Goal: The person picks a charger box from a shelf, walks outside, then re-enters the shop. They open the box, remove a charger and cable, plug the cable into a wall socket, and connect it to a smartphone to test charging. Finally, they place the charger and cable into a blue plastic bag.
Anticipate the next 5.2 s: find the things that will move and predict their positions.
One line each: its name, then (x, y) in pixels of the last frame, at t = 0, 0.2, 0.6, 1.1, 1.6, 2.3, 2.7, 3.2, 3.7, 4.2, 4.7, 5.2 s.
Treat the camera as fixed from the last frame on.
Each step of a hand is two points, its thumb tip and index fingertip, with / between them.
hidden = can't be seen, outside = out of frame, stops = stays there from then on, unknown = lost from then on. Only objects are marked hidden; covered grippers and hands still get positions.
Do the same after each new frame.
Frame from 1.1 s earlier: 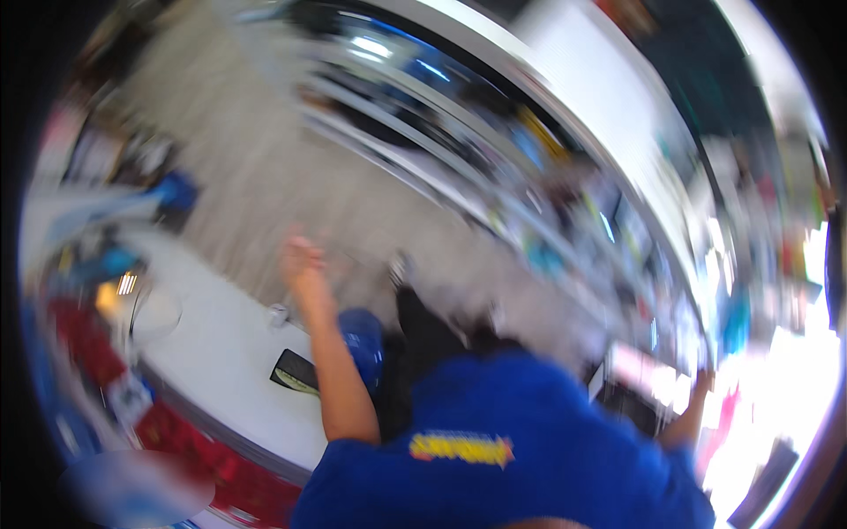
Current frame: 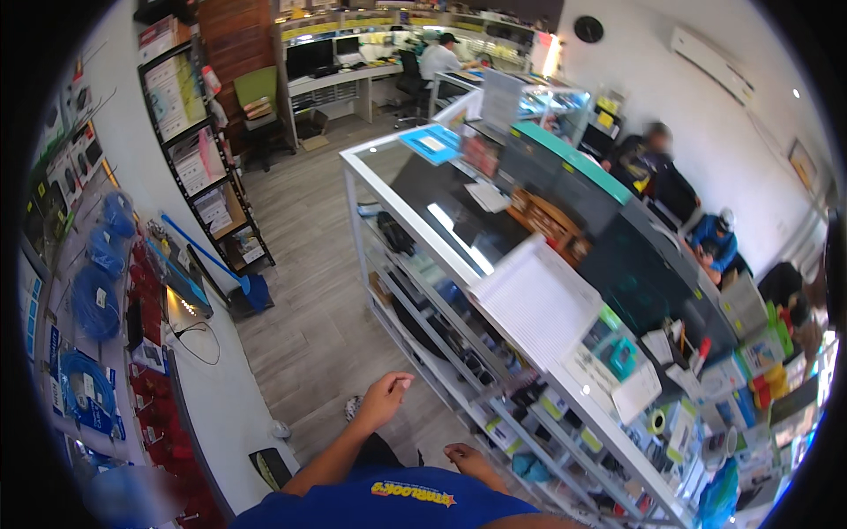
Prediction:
white receipt pad: hidden hidden hidden hidden hidden hidden (458, 94) (412, 75) (328, 108) (278, 165) (455, 244) (471, 234)
left hand: (404, 384)/(406, 373) (341, 348)/(341, 341) (281, 221)/(285, 221) (284, 180)/(285, 184) (370, 90)/(369, 95) (467, 111)/(469, 117) (456, 91)/(459, 98) (414, 73)/(424, 78) (330, 117)/(319, 119) (274, 153)/(277, 166) (474, 221)/(482, 231) (450, 243)/(469, 241)
right hand: (446, 450)/(449, 452) (405, 398)/(414, 404) (326, 262)/(332, 271) (325, 171)/(329, 179) (371, 111)/(372, 117) (435, 92)/(435, 96) (430, 85)/(430, 90) (405, 74)/(413, 83) (325, 120)/(326, 128) (248, 193)/(255, 216) (393, 278)/(406, 291) (605, 364)/(611, 378)

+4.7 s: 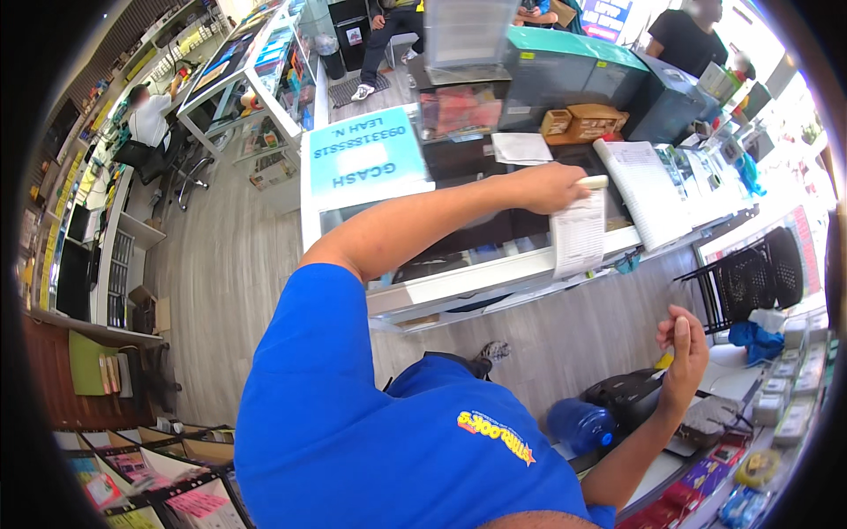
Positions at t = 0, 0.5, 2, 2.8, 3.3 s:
white receipt pad: (580, 227) (585, 204) (552, 221) hidden hidden
white ballpoint pen: hidden (682, 184) (589, 194) (199, 104) (219, 85)
left hand: (588, 193)/(578, 190) (579, 233)/(581, 210) (338, 264)/(338, 255) (190, 275)/(194, 274) (169, 198)/(171, 198)
right hand: (681, 317)/(669, 308) (682, 180)/(685, 182) (555, 154)/(533, 159) (186, 105)/(193, 98) (218, 86)/(220, 83)

